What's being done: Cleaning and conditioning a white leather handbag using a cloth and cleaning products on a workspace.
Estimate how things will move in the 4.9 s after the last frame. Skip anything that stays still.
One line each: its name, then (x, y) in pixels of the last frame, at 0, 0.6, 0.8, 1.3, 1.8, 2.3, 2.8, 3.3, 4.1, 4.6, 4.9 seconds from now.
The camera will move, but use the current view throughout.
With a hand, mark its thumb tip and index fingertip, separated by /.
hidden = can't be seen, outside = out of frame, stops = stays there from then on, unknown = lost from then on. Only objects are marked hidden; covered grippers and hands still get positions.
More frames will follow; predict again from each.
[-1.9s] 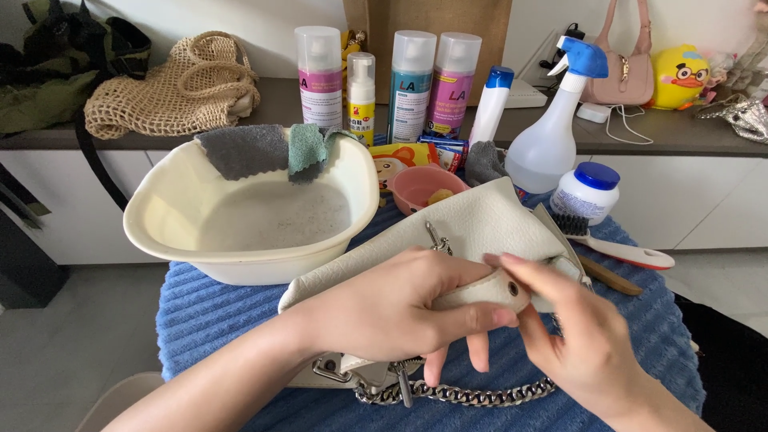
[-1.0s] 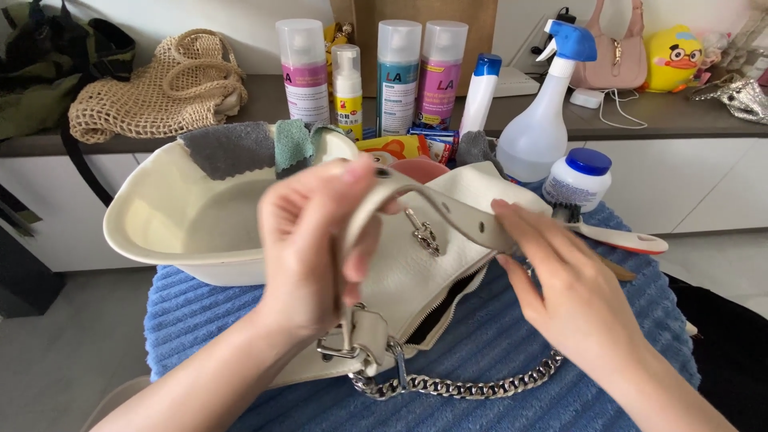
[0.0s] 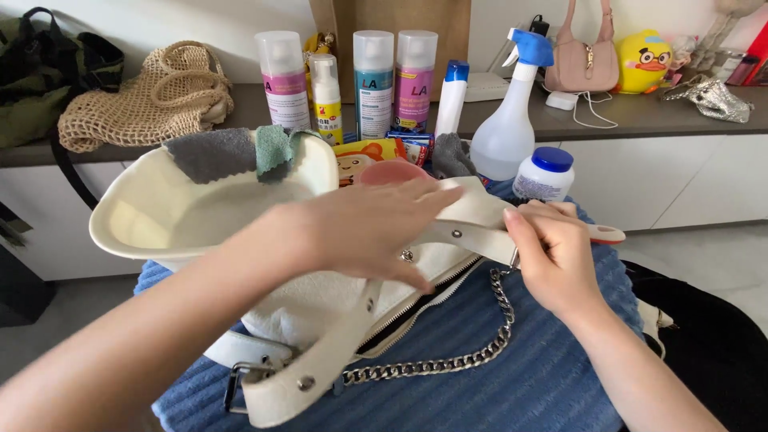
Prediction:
white leather handbag with strap and chain: (386, 282) (385, 281) (384, 283) (385, 291) (389, 266) (387, 267) (377, 280) (378, 281) (361, 273) (358, 271) (356, 267)
left hand: (431, 296)/(465, 186) (493, 280)/(508, 264) (463, 238)/(526, 241) (556, 300)/(572, 300) (489, 360)/(488, 349) (359, 397)/(419, 385) (537, 297)/(489, 257) (472, 228)/(469, 274) (486, 249)/(476, 262) (482, 251)/(471, 274) (492, 265)/(497, 264)
right hand: (511, 214)/(527, 259) (523, 201)/(533, 262) (540, 202)/(530, 261) (532, 206)/(552, 265) (530, 211)/(549, 265) (532, 205)/(545, 261) (527, 210)/(534, 272) (523, 230)/(513, 202) (494, 246)/(492, 196) (491, 246)/(504, 251) (504, 252)/(486, 232)

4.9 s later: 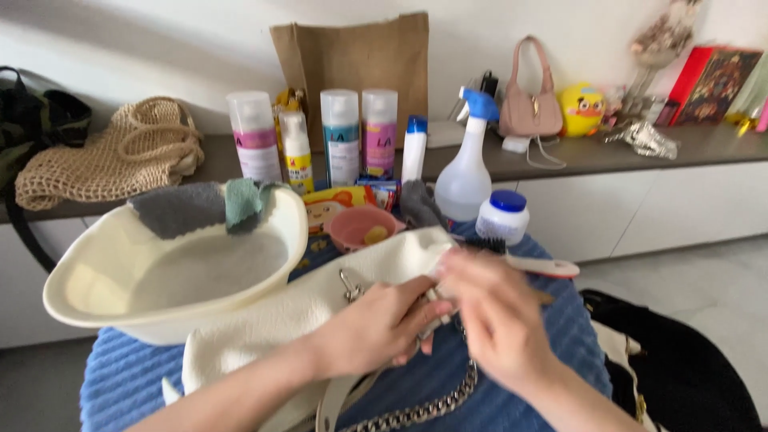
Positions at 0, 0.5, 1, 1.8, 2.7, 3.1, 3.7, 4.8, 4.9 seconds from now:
white leather handbag with strap and chain: (322, 314) (324, 313) (323, 313) (318, 316) (329, 314) (327, 315) (339, 317) (334, 356) (332, 358)
left hand: (448, 304)/(455, 303) (440, 289)/(428, 316) (444, 314)/(431, 318) (441, 313)/(437, 307) (444, 309)/(439, 292) (443, 322)/(424, 323) (417, 407)/(405, 407) outside/(334, 414) outside
right hand: (459, 291)/(441, 273) (448, 286)/(435, 237) (446, 290)/(443, 240) (463, 298)/(487, 291) (472, 293)/(458, 281) (524, 244)/(517, 233) (582, 232)/(567, 237) (442, 362)/(429, 317) (440, 360)/(429, 284)

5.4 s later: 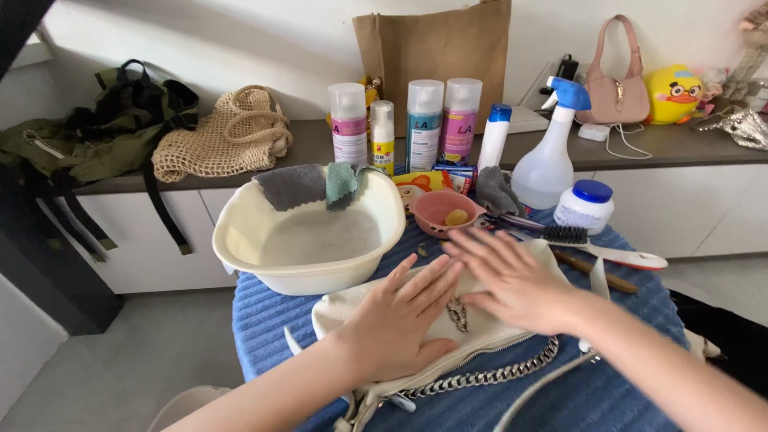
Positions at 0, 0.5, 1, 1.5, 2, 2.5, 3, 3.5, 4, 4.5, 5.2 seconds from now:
white leather handbag with strap and chain: (438, 322) (437, 321) (437, 316) (434, 316) (437, 317) (435, 310) (438, 321) (467, 284) (521, 212) (556, 259) (561, 326)
left hand: (460, 347)/(463, 279) (398, 395)/(425, 363) (393, 397)/(427, 370) (396, 393)/(426, 371) (420, 408)/(374, 402) outside/(432, 329) (356, 335)/(325, 298) (363, 288)/(332, 284) (385, 195)/(411, 176) (432, 290)/(443, 289) (435, 397)/(453, 312)
right hand: (460, 298)/(446, 242) (518, 283)/(524, 224) (481, 359)/(495, 273) (447, 404)/(443, 295) (517, 290)/(568, 234) (484, 310)/(479, 261) (511, 286)/(496, 223) (581, 218)/(556, 206) (658, 166)/(656, 171) (671, 250)/(664, 256) (594, 345)/(596, 239)

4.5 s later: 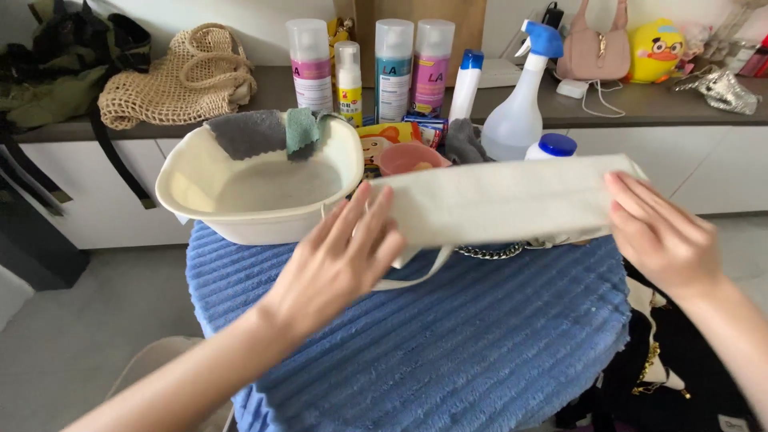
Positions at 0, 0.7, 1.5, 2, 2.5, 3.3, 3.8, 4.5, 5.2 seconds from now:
white leather handbag with strap and chain: (498, 204) (495, 269) (481, 280) (481, 289) (481, 289) (488, 300) (433, 255) (430, 269) (431, 266)
left hand: (375, 235)/(384, 233) (378, 338)/(394, 256) (388, 357)/(363, 320) (415, 369)/(383, 323) (423, 371)/(379, 338) (431, 367)/(411, 373) (342, 299)/(362, 304) (359, 333)/(390, 295) (395, 346)/(392, 270)
right hand: (616, 200)/(609, 205) (531, 289)/(542, 186) (602, 266)/(596, 222) (594, 257)/(562, 251) (558, 237)/(565, 208) (599, 260)/(618, 217) (575, 273)/(541, 252) (523, 294)/(475, 256) (414, 353)/(385, 268)

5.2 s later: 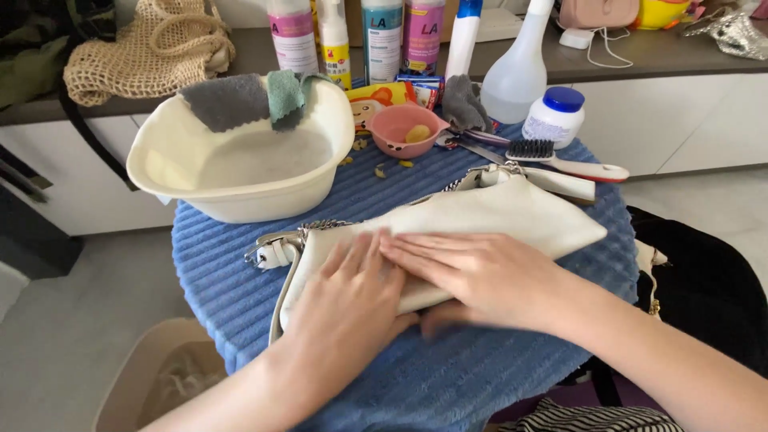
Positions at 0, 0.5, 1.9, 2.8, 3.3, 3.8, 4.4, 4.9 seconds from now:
white leather handbag with strap and chain: (438, 240) (438, 251) (425, 239) (414, 246) (417, 240) (420, 214) (458, 232) (441, 243)
left hand: (402, 324)/(395, 247) (338, 346)/(346, 310) (397, 306)/(409, 243) (345, 335)/(328, 257) (381, 308)/(370, 244) (418, 307)/(352, 244) (386, 219)/(335, 230) (446, 275)/(431, 207)
right hand: (423, 332)/(388, 245) (584, 263)/(565, 233) (474, 202)/(503, 162) (491, 221)/(536, 181) (484, 267)/(465, 220) (510, 181)/(479, 181) (510, 154)/(522, 168) (431, 220)/(416, 194)

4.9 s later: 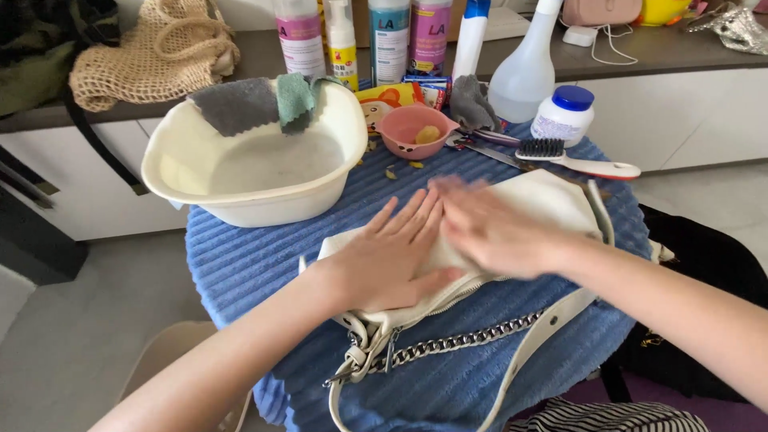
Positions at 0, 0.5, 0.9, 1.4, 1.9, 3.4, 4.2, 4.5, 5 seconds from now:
white leather handbag with strap and chain: (456, 246) (453, 250) (453, 249) (452, 254) (454, 255) (462, 252) (452, 224) (440, 223) (478, 220)
left hand: (464, 278)/(444, 210) (424, 300)/(451, 291) (470, 317)/(450, 218) (419, 318)/(443, 301) (467, 328)/(439, 232) outside/(424, 322) (388, 122)/(378, 153) (378, 119)/(376, 136) (335, 123)/(347, 146)
right hand: (446, 223)/(429, 197) (499, 213)/(491, 178) (469, 196)/(497, 176) (499, 223)/(504, 185) (457, 239)/(481, 198) (615, 262)/(592, 228) (450, 268)/(430, 125) (371, 239)/(414, 201) (614, 98)/(613, 144)

